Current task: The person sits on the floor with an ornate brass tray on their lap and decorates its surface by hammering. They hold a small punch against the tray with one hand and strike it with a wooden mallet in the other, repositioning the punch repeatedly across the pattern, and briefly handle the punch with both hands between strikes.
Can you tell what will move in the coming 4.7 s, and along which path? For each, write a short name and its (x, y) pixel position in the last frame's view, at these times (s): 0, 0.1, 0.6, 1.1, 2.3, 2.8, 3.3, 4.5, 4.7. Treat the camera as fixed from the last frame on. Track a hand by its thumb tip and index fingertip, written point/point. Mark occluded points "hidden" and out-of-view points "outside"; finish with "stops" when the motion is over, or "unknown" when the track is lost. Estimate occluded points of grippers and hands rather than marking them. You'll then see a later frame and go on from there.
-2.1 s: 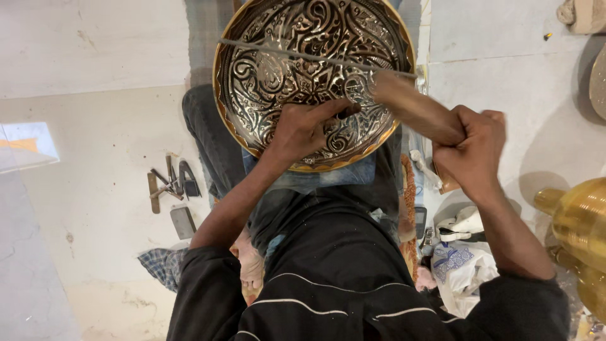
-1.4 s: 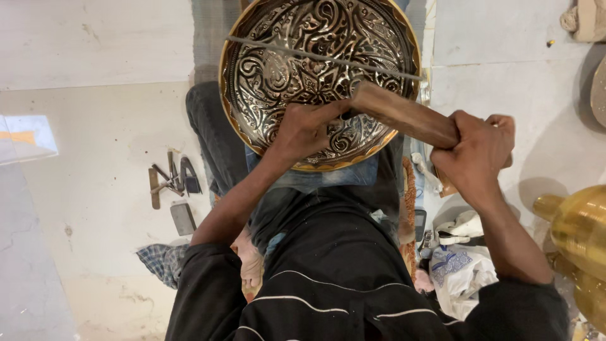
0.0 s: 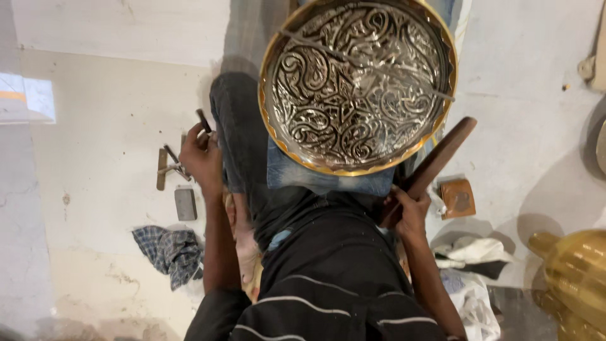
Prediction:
wooden mallet stick: (429, 170) (436, 168) (424, 166) (414, 152) (400, 115) (412, 110) (382, 94) (428, 65) (370, 88)
small metal punch: (205, 123) (194, 116) (357, 90) (363, 105) (352, 102) (362, 101) (347, 101) (351, 92) (350, 91)
left hand: (215, 129)/(203, 117) (213, 122)/(200, 109) (340, 98)/(361, 81) (335, 105)/(368, 93) (328, 106)/(360, 91) (335, 104)/(365, 90) (325, 107)/(356, 89) (326, 103)/(350, 81) (323, 104)/(349, 82)
right hand: (394, 181)/(399, 179) (404, 176)/(408, 174) (395, 191)/(407, 188) (400, 184)/(419, 174) (408, 149)/(420, 137) (408, 148)/(417, 136) (403, 134)/(411, 120) (405, 115)/(419, 100) (409, 119)/(418, 100)

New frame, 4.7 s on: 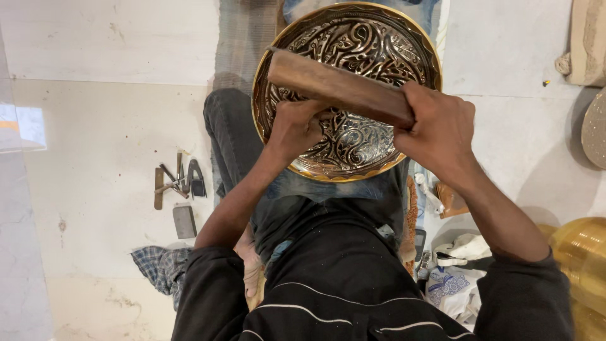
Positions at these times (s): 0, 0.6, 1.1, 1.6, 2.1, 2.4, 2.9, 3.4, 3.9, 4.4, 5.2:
wooden mallet stick: (360, 95) (385, 67) (366, 64) (349, 76) (363, 70) (392, 80) (361, 71) (338, 71) (342, 64) (325, 67) (360, 89)
small metal punch: (341, 99) (339, 97) (337, 98) (332, 101) (309, 99) (316, 101) (322, 101) (322, 101) (320, 101) (319, 101) (313, 113)
left hand: (316, 113)/(339, 90) (314, 113)/(333, 86) (311, 117)/(327, 89) (310, 113)/(327, 89) (315, 103)/(311, 88) (313, 110)/(313, 88) (316, 106)/(320, 91) (312, 115)/(315, 96) stops
right hand: (400, 121)/(406, 103) (390, 113)/(395, 91) (385, 111)/(391, 92) (384, 112)/(393, 93) (377, 120)/(386, 102) (366, 125)/(378, 112) (387, 113)/(397, 92) (392, 112)/(401, 85) (392, 114)/(394, 91) (388, 109)/(394, 82) (386, 108)/(388, 82)

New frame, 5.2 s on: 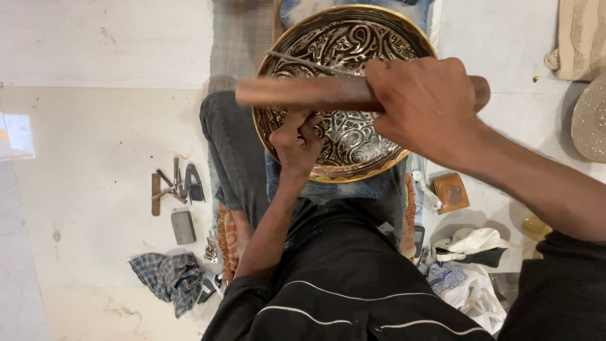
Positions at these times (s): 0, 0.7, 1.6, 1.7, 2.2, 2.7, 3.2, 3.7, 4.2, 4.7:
wooden mallet stick: (355, 93) (314, 80) (318, 95) (320, 90) (331, 101) (319, 95) (327, 100) (307, 95) (360, 91) (429, 191)
small metal punch: (310, 116) (311, 111) (312, 119) (311, 116) (311, 118) (311, 119) (310, 120) (309, 120) (272, 133) (214, 151)
left hand: (304, 116)/(309, 96) (307, 118)/(310, 99) (306, 126)/(310, 107) (308, 125)/(309, 107) (307, 128)/(309, 110) (306, 125)/(306, 107) (304, 131)/(297, 100) (305, 127)/(305, 106) (289, 129)/(280, 123) (231, 152)/(215, 143)
right hand: (381, 111)/(383, 85) (375, 116)/(377, 89) (370, 116)/(369, 92) (372, 120)/(370, 95) (371, 115)/(369, 95) (372, 116)/(367, 94) (366, 112)/(365, 93) (365, 120)/(363, 95) (384, 124)/(400, 102) (390, 199)/(399, 192)

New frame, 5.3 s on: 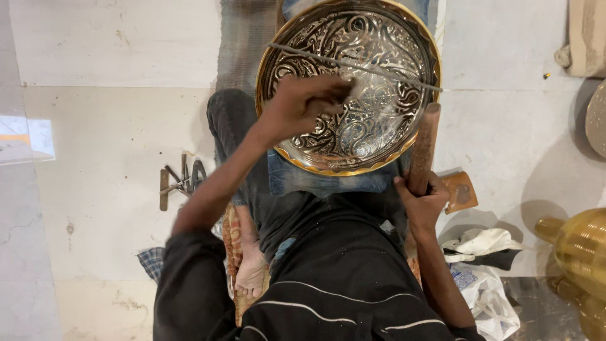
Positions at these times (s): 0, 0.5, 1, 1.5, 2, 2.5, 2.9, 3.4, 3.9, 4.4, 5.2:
wooden mallet stick: (422, 159) (408, 173) (444, 154) (453, 148) (419, 142) (453, 156) (446, 155) (415, 156) (429, 165) (409, 149) (426, 151)
small metal punch: (343, 90) (362, 99) (363, 105) (363, 103) (363, 104) (363, 106) (364, 107) (364, 109) (366, 105) (359, 107) (352, 81)
left hand: (325, 101)/(345, 82) (337, 100)/(366, 91) (333, 99)/(370, 94) (334, 98)/(369, 94) (331, 100)/(367, 94) (325, 99)/(367, 95) (326, 101)/(369, 95) (328, 100)/(370, 96) (335, 100)/(369, 95) (325, 98)/(364, 98) (340, 100)/(350, 70)
right hand: (396, 175)/(407, 173) (391, 190)/(402, 190) (405, 165)/(414, 171) (415, 159)/(422, 156) (413, 160)/(421, 159) (414, 152)/(420, 163) (412, 153)/(418, 154) (405, 163)/(416, 162) (411, 169)/(426, 165) (398, 167)/(410, 170) (397, 172)/(409, 172)

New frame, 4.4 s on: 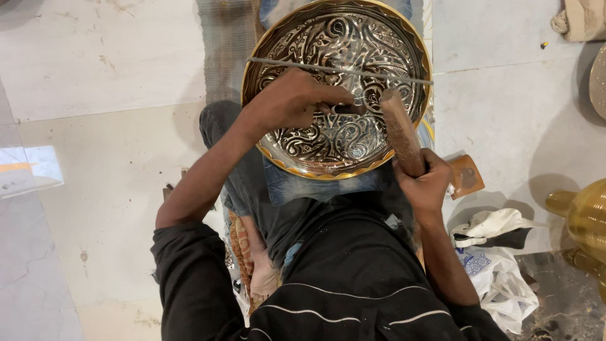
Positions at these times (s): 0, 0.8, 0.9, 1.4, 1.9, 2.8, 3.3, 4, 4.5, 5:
wooden mallet stick: (405, 142) (423, 143) (411, 141) (412, 95) (423, 123) (412, 138) (386, 108) (405, 89) (406, 155) (403, 155)
small metal punch: (349, 109) (338, 85) (333, 85) (331, 93) (347, 104) (352, 109) (315, 85) (320, 84) (355, 109) (358, 113)
left hand: (314, 104)/(353, 100) (329, 105)/(335, 75) (322, 101)/(328, 77) (307, 103)/(324, 84) (322, 107)/(346, 91) (318, 111)/(353, 98) (315, 98)/(311, 77) (309, 98)/(315, 76) (322, 108)/(363, 101) (324, 105)/(363, 101)
right hand: (397, 162)/(408, 163) (396, 166)/(408, 166) (391, 168)/(405, 163) (416, 129)/(427, 119) (419, 147)/(428, 138) (409, 151)/(420, 146) (388, 142)/(405, 101) (432, 128)/(416, 82) (405, 174)/(429, 145) (402, 168)/(417, 144)

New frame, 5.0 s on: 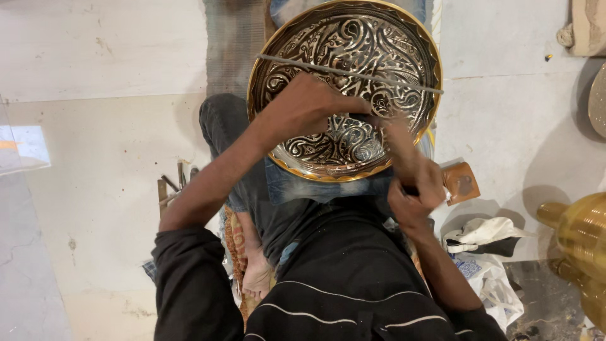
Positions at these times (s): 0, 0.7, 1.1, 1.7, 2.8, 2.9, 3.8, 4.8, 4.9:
wooden mallet stick: (405, 161) (403, 133) (404, 131) (428, 98) (425, 98) (445, 110) (433, 104) (445, 109) (429, 103)
small metal punch: (364, 117) (309, 95) (333, 107) (335, 104) (335, 106) (334, 110) (340, 107) (344, 99) (342, 99)
left hand: (330, 107)/(370, 106) (324, 107)/(313, 86) (329, 109)/(334, 98) (329, 110)/(333, 98) (322, 113)/(333, 100) (321, 114)/(334, 99) (321, 119)/(336, 96) (324, 109)/(337, 91) (325, 107)/(335, 89)
right hand: (403, 173)/(420, 152) (387, 167)/(409, 124) (401, 160)/(421, 123) (431, 134)/(439, 83) (447, 129)/(432, 83) (447, 130)/(431, 88) (447, 134)/(447, 84) (452, 132)/(441, 88) (445, 133)/(442, 85)

